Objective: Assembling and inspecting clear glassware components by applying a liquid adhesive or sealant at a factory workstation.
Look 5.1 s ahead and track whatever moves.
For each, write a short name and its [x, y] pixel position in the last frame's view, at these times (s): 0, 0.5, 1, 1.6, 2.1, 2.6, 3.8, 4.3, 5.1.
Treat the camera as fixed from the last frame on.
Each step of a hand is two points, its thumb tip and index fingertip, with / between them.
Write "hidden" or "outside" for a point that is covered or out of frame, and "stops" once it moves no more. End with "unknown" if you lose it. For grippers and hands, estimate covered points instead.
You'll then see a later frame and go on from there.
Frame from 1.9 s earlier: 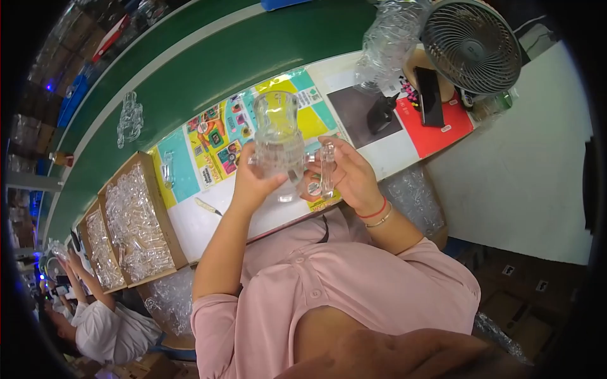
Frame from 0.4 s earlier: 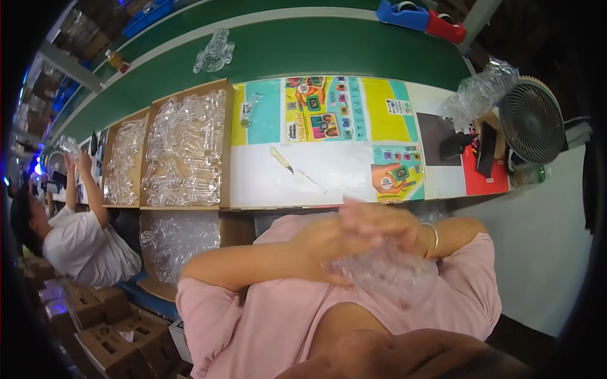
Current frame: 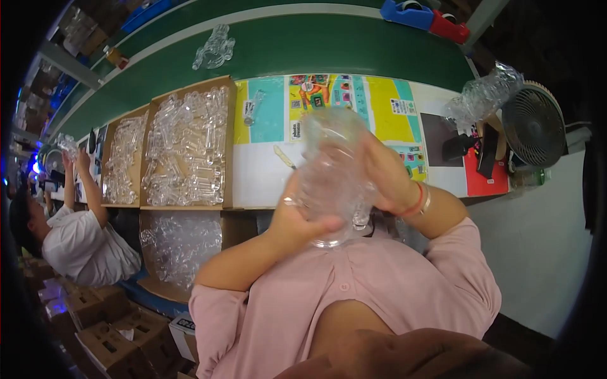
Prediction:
clear glass robot-shaped body: [330, 180] [251, 162] [235, 194] [219, 185] [262, 184] [300, 201] [368, 292] [351, 194] [332, 87]
small glass arm piece: [363, 207] [307, 155] [245, 232] [230, 219] [255, 230] [289, 243] hidden [313, 230] [337, 72]
small glass arm piece: [253, 108] [253, 108] [253, 108] [275, 112] [330, 182] [349, 199] hidden [377, 216] [381, 76]
left hand: [338, 222]/[319, 160] [262, 210]/[249, 158] [222, 210]/[237, 167] [217, 205]/[208, 171] [265, 217]/[250, 167] [290, 221]/[281, 167] [329, 309]/[361, 248] [301, 162]/[342, 171] [294, 160]/[287, 141]
right hand: [355, 133]/[317, 152] [312, 232]/[314, 180] [280, 209]/[258, 194] [285, 114]/[280, 104] [332, 188]/[318, 161] [346, 207]/[336, 181] [379, 283]/[335, 276] [363, 147]/[323, 169] [356, 104]/[344, 113]

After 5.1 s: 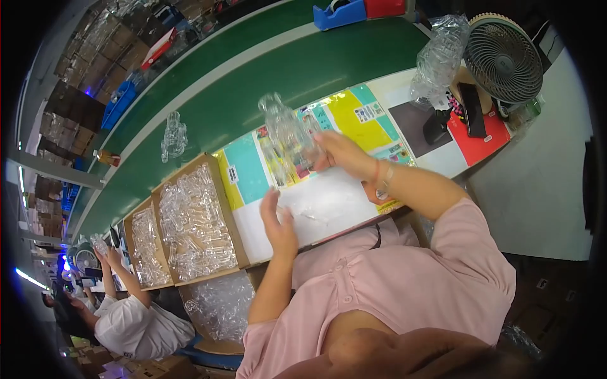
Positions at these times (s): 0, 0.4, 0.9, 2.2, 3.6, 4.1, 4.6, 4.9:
clear glass robot-shaped body: [287, 133] [304, 61] [325, 65] stops
small glass arm piece: [294, 113] [288, 70] hidden hidden hidden hidden hidden hidden
small glass arm piece: [335, 91] [322, 57] hidden hidden hidden hidden hidden hidden
left hand: [283, 208]/[273, 193] [320, 221]/[317, 207] [310, 213]/[309, 202] [370, 201]/[393, 183] [394, 221]/[382, 212] [381, 207]/[366, 196] [404, 224]/[393, 207] [418, 236]/[417, 213]
right hand: [319, 135]/[314, 146] [317, 52]/[316, 63] [388, 214]/[386, 206] [439, 255]/[449, 249] [433, 195]/[432, 194] [355, 239]/[356, 238] [408, 210]/[409, 211] [444, 215]/[439, 212]

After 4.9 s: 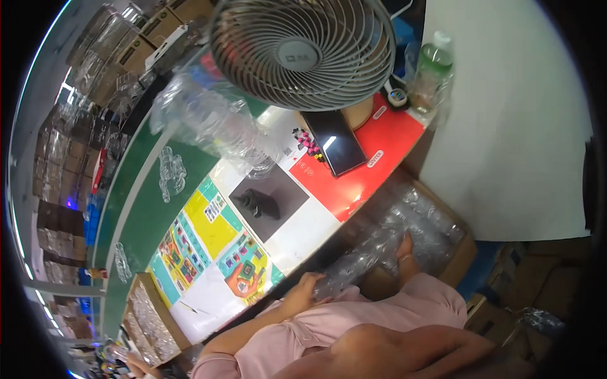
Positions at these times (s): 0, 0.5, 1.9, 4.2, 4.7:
clear ribbed glass body: [334, 280] [149, 314] [50, 259] [50, 270] [50, 270]
clear ribbed glass body: [363, 258] [223, 303] [94, 281] hidden [99, 285]
clear ribbed glass body: [387, 236] [289, 283] [139, 281] hidden [143, 278]
clear ribbed glass body: [408, 213] [338, 267] [175, 281] hidden [180, 279]
clear plastic bag: hidden [137, 317] [41, 261] [39, 273] [39, 273]
clear plastic bag: hidden [209, 309] [82, 287] hidden hidden
clear plastic bag: hidden [278, 288] [129, 284] hidden hidden
clear plastic bag: hidden [332, 269] [169, 281] hidden hidden
left hand: [328, 299]/[322, 274] [155, 358]/[116, 312] [47, 250]/[42, 242] [75, 214]/[47, 231] [83, 228]/[48, 241]
right hand: [406, 231]/[400, 228] [355, 279]/[350, 274] [277, 213]/[266, 197] [276, 236]/[249, 227] [252, 257]/[250, 247]

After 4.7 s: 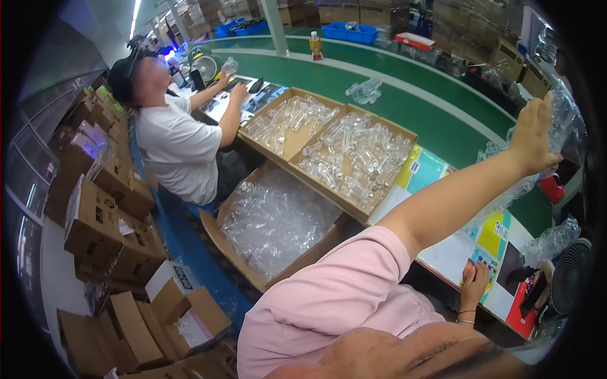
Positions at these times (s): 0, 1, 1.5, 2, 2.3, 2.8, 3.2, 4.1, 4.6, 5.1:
clear ribbed glass body: [560, 118] [560, 118] [560, 118] [560, 118] [537, 91] [532, 59] [468, 55] [460, 172] [454, 173] [456, 178]
clear plastic bag: [563, 106] [563, 106] [563, 106] [563, 106] [557, 94] [542, 47] [471, 38] [475, 134] [438, 145] hidden
left hand: [553, 164]/[543, 96] [561, 168]/[545, 96] [549, 146]/[543, 97] [550, 142]/[533, 88] [539, 93]/[522, 65] [531, 18]/[518, 8] [463, 21]/[454, 7] [460, 120]/[445, 91] [438, 148]/[432, 136] [450, 195]/[454, 166]

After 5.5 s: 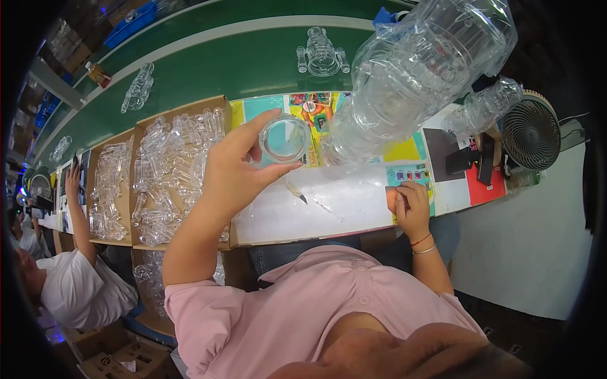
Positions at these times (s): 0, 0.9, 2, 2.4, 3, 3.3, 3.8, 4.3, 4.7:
clear ribbed glass body: [285, 141] [270, 139] [266, 136] [259, 135] [262, 134] [263, 139] [297, 141] stops
clear plastic bag: hidden [246, 198] [253, 194] [245, 191] [242, 196] [243, 211] [248, 253] [363, 224] [361, 208]
clear plastic bag: [460, 33] [460, 33] [460, 33] [460, 33] [460, 33] [460, 33] [460, 33] [442, 1] hidden
left hand: [294, 165]/[276, 112] [252, 129]/[247, 102] [242, 131]/[234, 98] [236, 131]/[224, 98] [237, 127]/[228, 96] [244, 136]/[238, 103] [259, 148]/[243, 99] [386, 118]/[331, 30] [385, 123]/[342, 34]
right hand: [401, 195]/[401, 190] [417, 202]/[420, 196] [509, 163]/[504, 145] [512, 168]/[503, 155] [542, 206]/[547, 187] [507, 198]/[534, 169] [424, 51]/outside outside unknown

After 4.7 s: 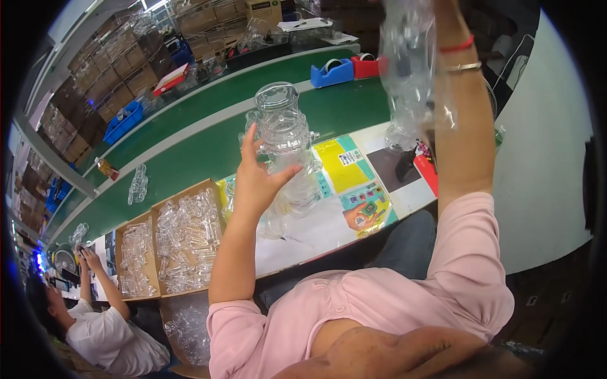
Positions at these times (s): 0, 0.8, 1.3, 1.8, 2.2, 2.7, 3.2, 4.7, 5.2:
clear ribbed glass body: [282, 121] [291, 103] [356, 115] [356, 150] stops
clear ribbed glass body: [293, 166] [293, 166] [293, 166] [293, 166] [296, 147] [298, 128] [311, 129] [314, 160] [314, 160]
clear plastic bag: [270, 218] [275, 228] [270, 208] [227, 289] [268, 259] [285, 228] [210, 241] [295, 307] [153, 324]
clear plastic bag: [414, 71] [352, 159] [383, 165] [385, 189] [359, 184] [359, 157] [343, 169] [306, 302] [153, 323]
clear plastic bag: [291, 161] [286, 141] [282, 128] [201, 268] [279, 239] [288, 224] [210, 227] [295, 307] [153, 324]
clear plastic bag: [300, 189] [300, 189] [300, 189] [300, 189] [300, 189] [302, 197] [231, 172] [306, 296] [153, 323]
left hand: [297, 169]/[252, 127] [298, 192]/[268, 154] [287, 147]/[257, 117] [148, 260]/[186, 250] [264, 234]/[253, 218] [310, 182]/[277, 133] [165, 194]/[156, 181] [318, 285]/[311, 258] [159, 329]/[156, 334]
right hand: outside [286, 106]/[280, 67] [353, 109]/[361, 85] [359, 139]/[366, 110] [293, 144]/[287, 103] [356, 45]/[332, 15] [304, 127]/[307, 105] [302, 284]/[284, 282] [331, 261]/[325, 258]

